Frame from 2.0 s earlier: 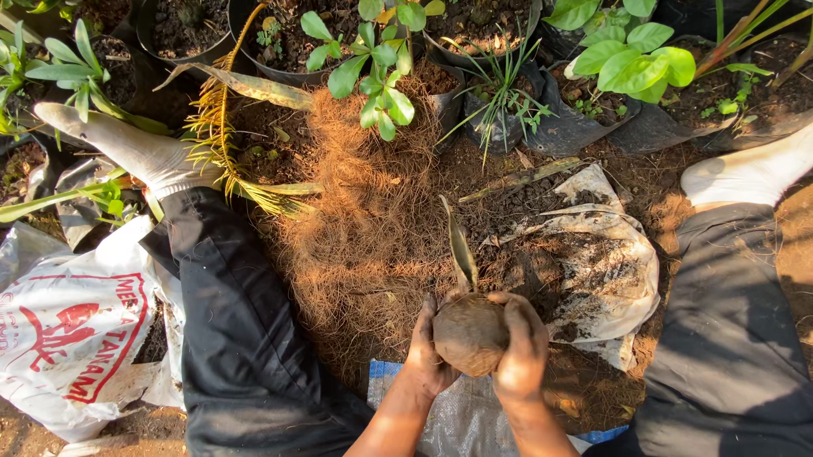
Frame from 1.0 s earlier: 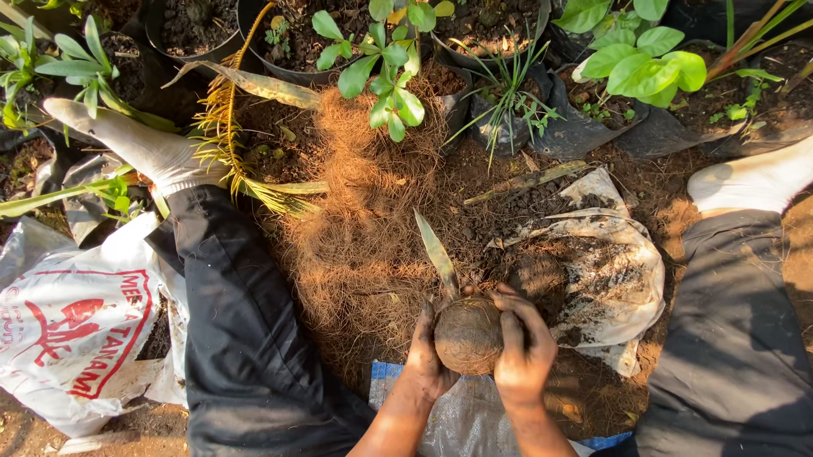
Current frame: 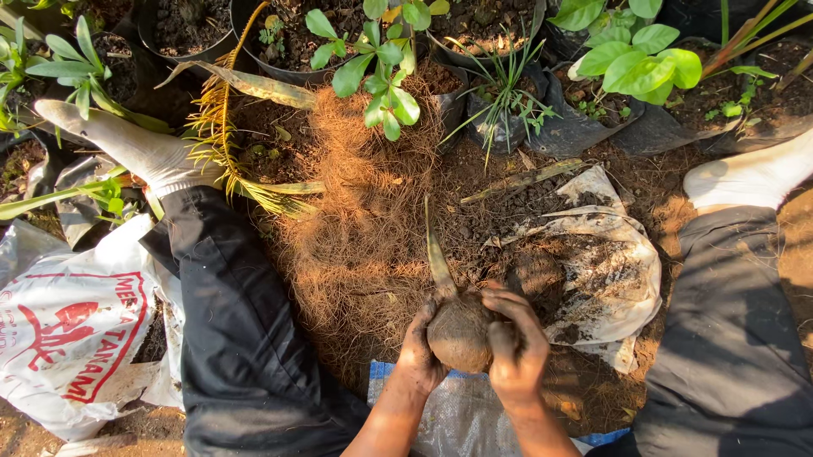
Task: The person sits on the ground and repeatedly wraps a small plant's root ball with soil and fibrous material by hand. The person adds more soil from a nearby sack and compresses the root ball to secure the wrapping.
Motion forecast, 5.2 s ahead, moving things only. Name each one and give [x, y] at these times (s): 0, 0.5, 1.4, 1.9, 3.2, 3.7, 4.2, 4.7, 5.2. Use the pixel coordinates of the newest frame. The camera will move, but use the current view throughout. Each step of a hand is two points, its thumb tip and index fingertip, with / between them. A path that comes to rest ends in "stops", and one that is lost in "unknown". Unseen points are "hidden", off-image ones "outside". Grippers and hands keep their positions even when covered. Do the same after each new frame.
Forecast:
soil root ball with a single-leaf plant: [461, 333] [468, 329] [472, 331] [500, 321] [541, 320] [571, 322] [572, 322] [552, 322] [554, 322]
left hand: [429, 305]/[455, 299] [429, 300]/[457, 298] [442, 304]/[461, 292] [461, 295]/[484, 276] [509, 286]/[524, 278] [532, 286]/[549, 275] [529, 277]/[554, 272] [527, 282]/[537, 281] [524, 283]/[538, 283]
right hand: [492, 320]/[486, 298] [507, 318]/[496, 302] [465, 338]/[488, 305] [549, 308]/[527, 295] [593, 303]/[575, 292] [632, 320]/[606, 298] [631, 303]/[609, 298] [557, 336]/[570, 310] [587, 315]/[583, 300]

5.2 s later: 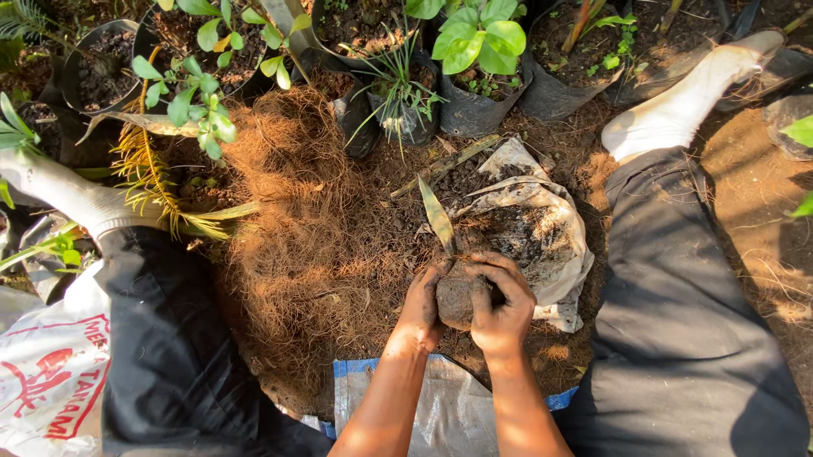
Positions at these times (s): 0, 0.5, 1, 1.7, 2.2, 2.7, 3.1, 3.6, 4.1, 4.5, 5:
soil root ball with a single-leaf plant: [462, 294] [479, 283] [503, 284] [480, 278] [444, 289] [430, 293] [437, 291] [412, 301] [421, 304] [399, 305] [402, 309]
left hand: [438, 263]/[454, 261] [452, 253]/[466, 249] [477, 251]/[484, 235] [447, 257]/[463, 245] [425, 275]/[421, 259] [404, 272]/[422, 262] [404, 277]/[426, 267] [385, 276]/[399, 267] [382, 284]/[392, 268] [375, 288]/[388, 282] [370, 287]/[391, 278]
right hand: [477, 282]/[473, 269] [499, 260]/[493, 250] [538, 267]/[524, 252] [530, 270]/[517, 254] [440, 280]/[447, 259] [455, 277]/[453, 257] [456, 273]/[451, 256] [440, 287]/[435, 269] [454, 275]/[428, 269] [388, 304]/[395, 272] [430, 289]/[419, 276]

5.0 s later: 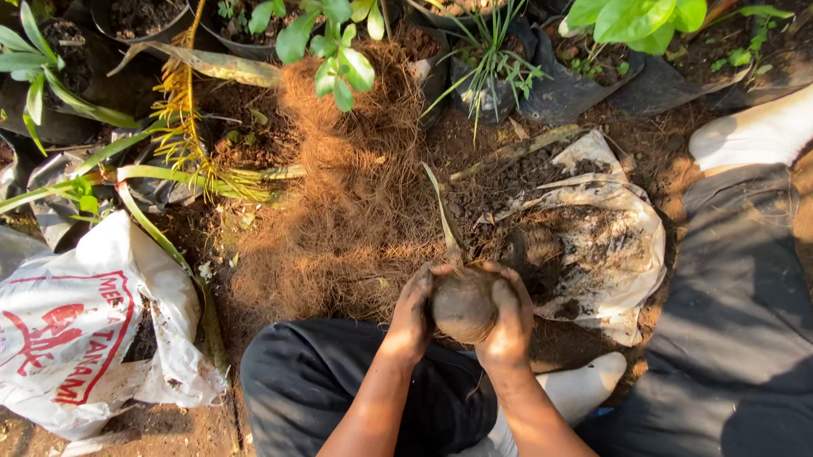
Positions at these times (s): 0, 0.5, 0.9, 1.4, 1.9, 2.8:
soil root ball with a single-leaf plant: [464, 303] [445, 309] [459, 306] [443, 307] [459, 313] [464, 304]
left hand: [430, 274]/[451, 267] [423, 275]/[439, 267] [425, 277]/[451, 269] [423, 278]/[439, 267] [420, 288]/[454, 273] [427, 266]/[452, 257]
right hand: [502, 288]/[488, 271] [430, 321]/[450, 286] [479, 301]/[477, 277] [429, 321]/[449, 293] [495, 292]/[496, 272] [505, 290]/[493, 271]

